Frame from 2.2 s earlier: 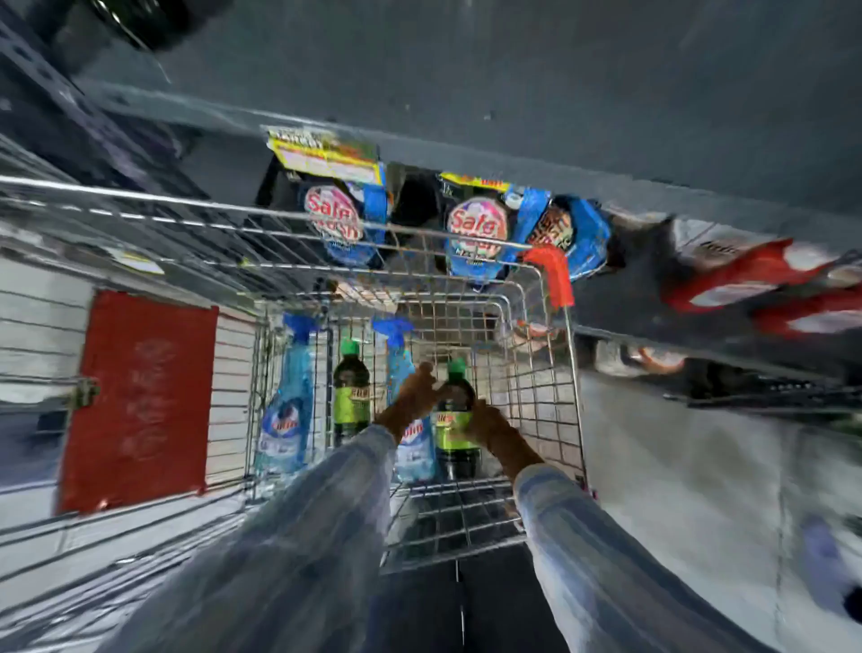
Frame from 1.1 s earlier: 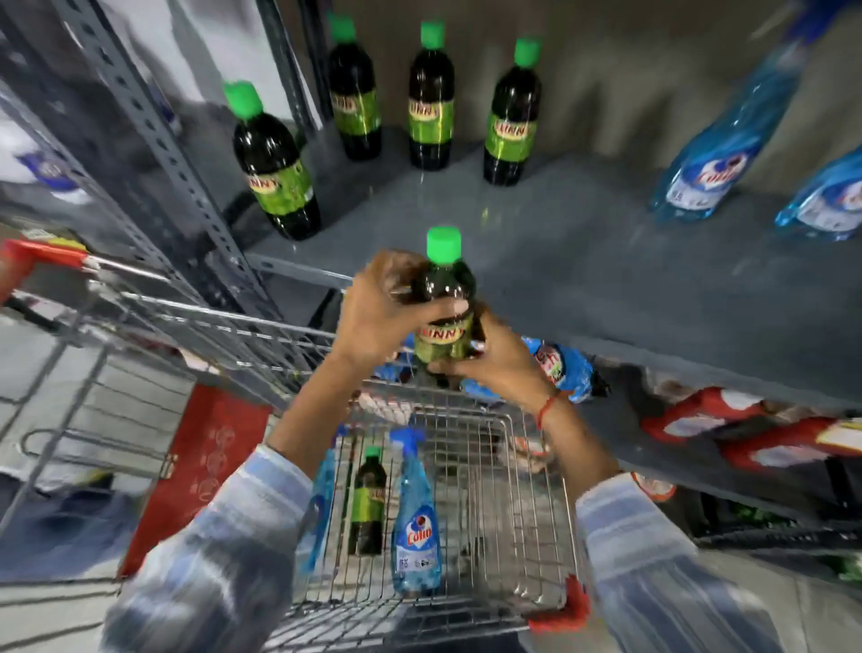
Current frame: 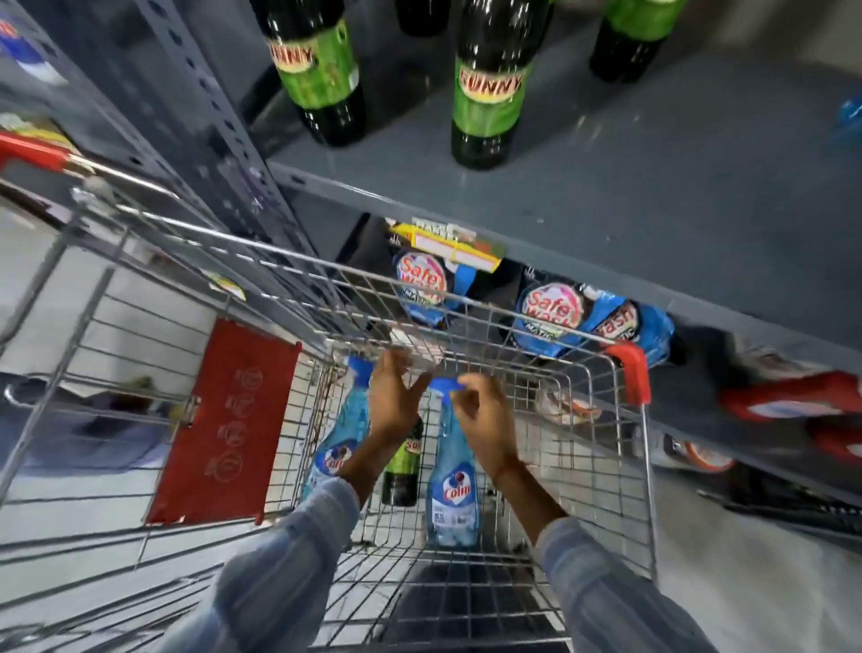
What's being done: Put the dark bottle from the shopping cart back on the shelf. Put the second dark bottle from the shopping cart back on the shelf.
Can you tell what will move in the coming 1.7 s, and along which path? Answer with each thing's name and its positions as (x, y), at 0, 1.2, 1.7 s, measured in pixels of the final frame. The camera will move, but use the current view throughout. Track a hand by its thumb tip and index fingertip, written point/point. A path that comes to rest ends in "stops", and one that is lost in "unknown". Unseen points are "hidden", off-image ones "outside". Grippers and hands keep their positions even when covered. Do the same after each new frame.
dark bottle with green cap: (403, 462) (504, 248) (652, 100)
left hand: (435, 373)/(412, 359) (516, 239)/(505, 194) (674, 95)/(679, 38)
right hand: (453, 395)/(459, 384) (490, 343)/(505, 287) (582, 194)/(626, 157)

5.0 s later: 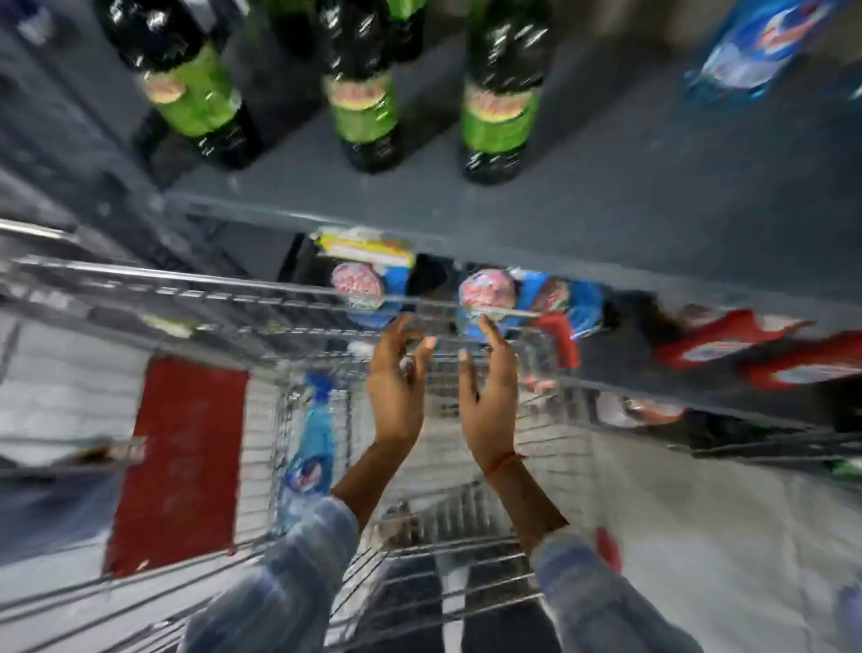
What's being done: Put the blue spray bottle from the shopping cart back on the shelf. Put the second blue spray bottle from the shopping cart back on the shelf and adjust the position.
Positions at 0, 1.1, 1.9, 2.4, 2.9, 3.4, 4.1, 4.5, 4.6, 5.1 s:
blue spray bottle: (310, 458) (340, 392) (802, 96) (798, 79) (798, 79) (798, 79) (798, 79) (798, 79) (777, 84) (773, 141)
left hand: (427, 339)/(417, 318) (358, 426)/(348, 392) (812, 137)/(793, 95) (767, 168)/(708, 72) outside outside outside (721, 222)/(666, 164) (698, 218)/(669, 167) (707, 255)/(683, 210)
right hand: (463, 357)/(479, 326) (366, 445)/(373, 417) (741, 187)/(754, 163) (824, 184)/(852, 143) outside outside outside (764, 240)/(791, 203) (734, 229)/(752, 190) (720, 267)/(740, 230)

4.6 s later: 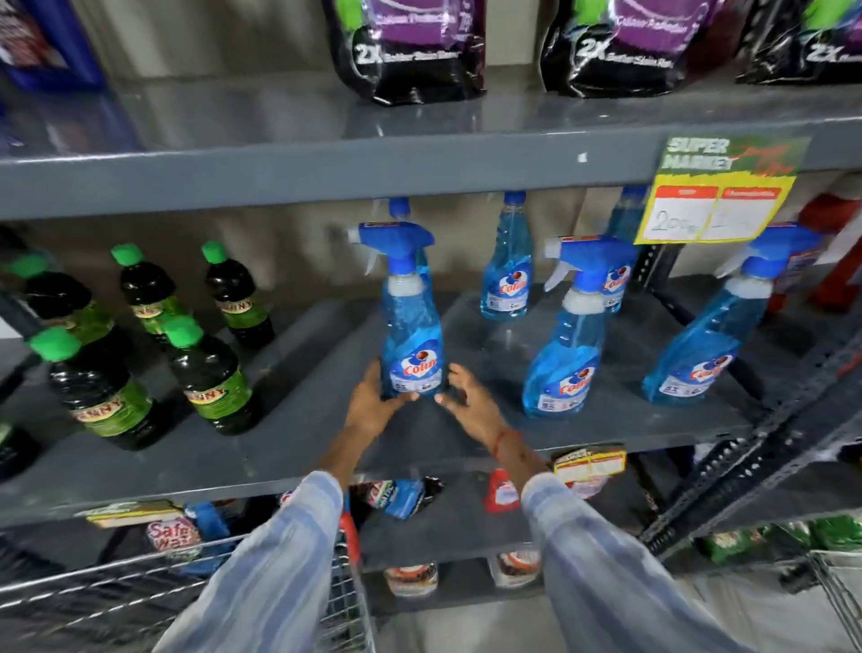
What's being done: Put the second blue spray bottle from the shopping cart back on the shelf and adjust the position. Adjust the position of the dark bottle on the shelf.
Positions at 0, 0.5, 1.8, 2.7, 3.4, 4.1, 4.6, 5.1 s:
dark bottle with green cap: (210, 378) (210, 378) (210, 378) (210, 378) (222, 391) (218, 390) (233, 388) (233, 388)
blue spray bottle: (409, 320) (424, 350) (425, 349) (456, 355) stops
left hand: (414, 400)/(391, 368) (420, 428)/(402, 397) (422, 429)/(407, 401) (237, 439)/(201, 441) (220, 457)/(210, 409) (202, 467)/(172, 410) (136, 451)/(107, 418) (110, 464)/(87, 426)
right hand: (440, 402)/(449, 371) (446, 429)/(457, 396) (443, 429)/(453, 402) (279, 443)/(291, 425) (228, 451)/(249, 416) (224, 444)/(250, 405) (160, 438)/(171, 410) (134, 447)/(150, 424)

